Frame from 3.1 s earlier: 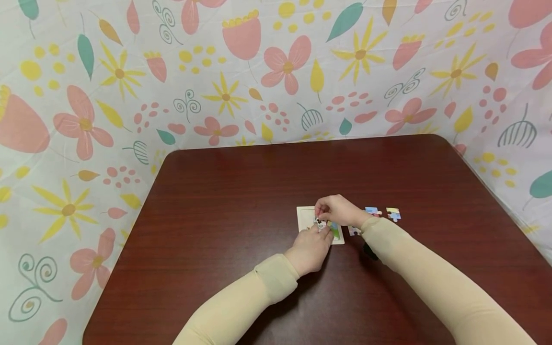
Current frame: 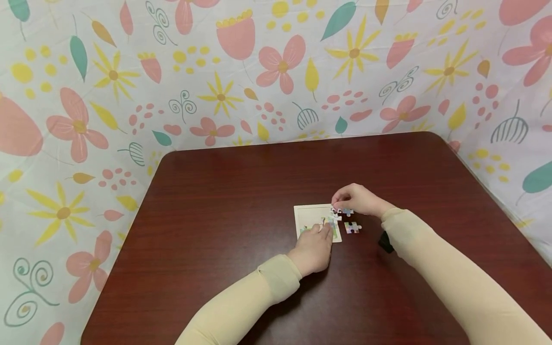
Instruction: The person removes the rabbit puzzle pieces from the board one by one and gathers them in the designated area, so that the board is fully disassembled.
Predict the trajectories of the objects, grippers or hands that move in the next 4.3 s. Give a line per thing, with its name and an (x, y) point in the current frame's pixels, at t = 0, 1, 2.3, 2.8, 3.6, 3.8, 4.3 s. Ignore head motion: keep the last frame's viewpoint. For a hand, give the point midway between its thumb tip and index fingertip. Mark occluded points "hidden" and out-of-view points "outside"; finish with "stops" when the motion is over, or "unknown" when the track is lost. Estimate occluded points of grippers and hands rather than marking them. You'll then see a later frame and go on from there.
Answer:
white and pink rabbit-face puzzle piece: (335, 217) (374, 227) stops
right hand: (342, 206) (379, 217) (352, 209) (330, 217) stops

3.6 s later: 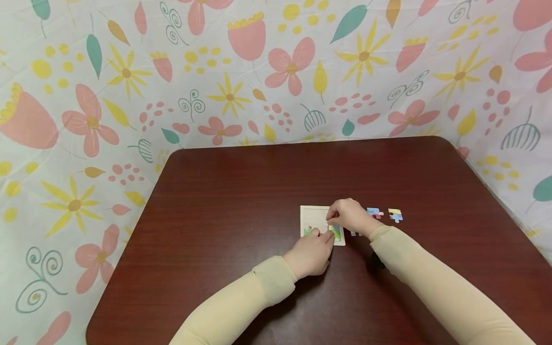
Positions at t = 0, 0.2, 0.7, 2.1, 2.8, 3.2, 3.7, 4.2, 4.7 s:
blue and yellow edge puzzle piece: (335, 227) (335, 227) (334, 226) (395, 230) (402, 234) stops
left hand: (340, 248) (340, 248) (340, 248) (341, 247) (341, 248) (341, 249) (325, 254) (325, 253) (330, 259)
right hand: (336, 223) (337, 222) (338, 220) (398, 221) (405, 228) (394, 218) (353, 218) (319, 225) (318, 227)

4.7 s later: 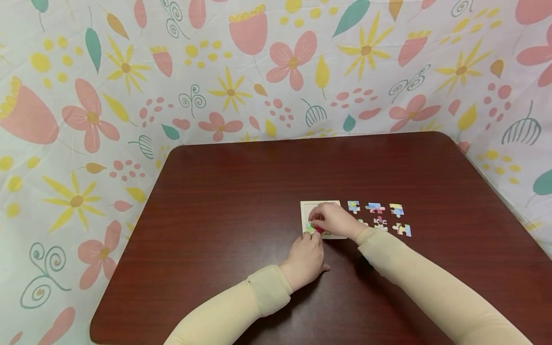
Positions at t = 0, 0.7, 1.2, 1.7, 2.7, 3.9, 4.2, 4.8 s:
mostly green corner puzzle piece: (310, 227) (311, 226) (314, 225) (324, 223) (366, 243) stops
left hand: (332, 253) (335, 253) (335, 253) (334, 255) (335, 257) (335, 254) (335, 254) (346, 252)
right hand: (320, 223) (320, 221) (322, 220) (333, 215) (373, 234) (327, 223) stops

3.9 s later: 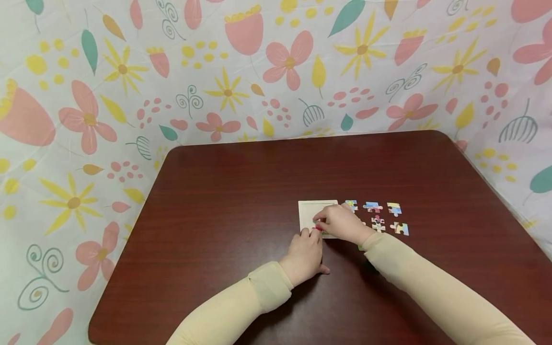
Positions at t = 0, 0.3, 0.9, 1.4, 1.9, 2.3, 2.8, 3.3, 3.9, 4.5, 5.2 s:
red edge puzzle piece: (320, 228) (320, 228) (322, 230) (323, 229) (323, 229) (324, 229) (323, 229) (324, 228) (324, 229) (326, 229) (346, 226)
left hand: (332, 254) (332, 254) (343, 252) stops
right hand: (324, 223) (325, 225) (327, 224) (326, 222) (327, 222) (327, 223) (328, 222) (332, 221) (333, 227) (335, 223) (360, 220)

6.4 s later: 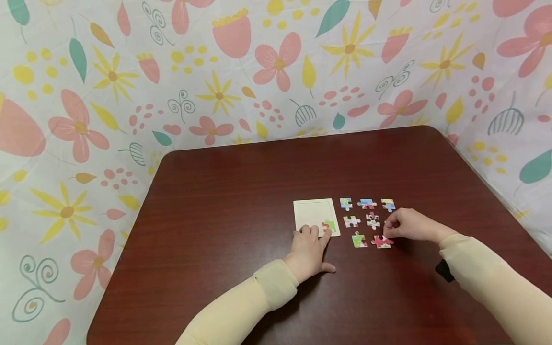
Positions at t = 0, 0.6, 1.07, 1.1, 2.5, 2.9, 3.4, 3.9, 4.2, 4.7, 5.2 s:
green and red corner puzzle piece: (329, 225) (329, 225) (329, 225) (329, 225) (328, 226) (330, 225) (346, 228) (371, 231) (391, 237) (403, 240) (401, 237)
right hand: (395, 235) (382, 226) (340, 219) (338, 220) (337, 220) (340, 217) (357, 221) (381, 224) (400, 228) (412, 232) (410, 231)

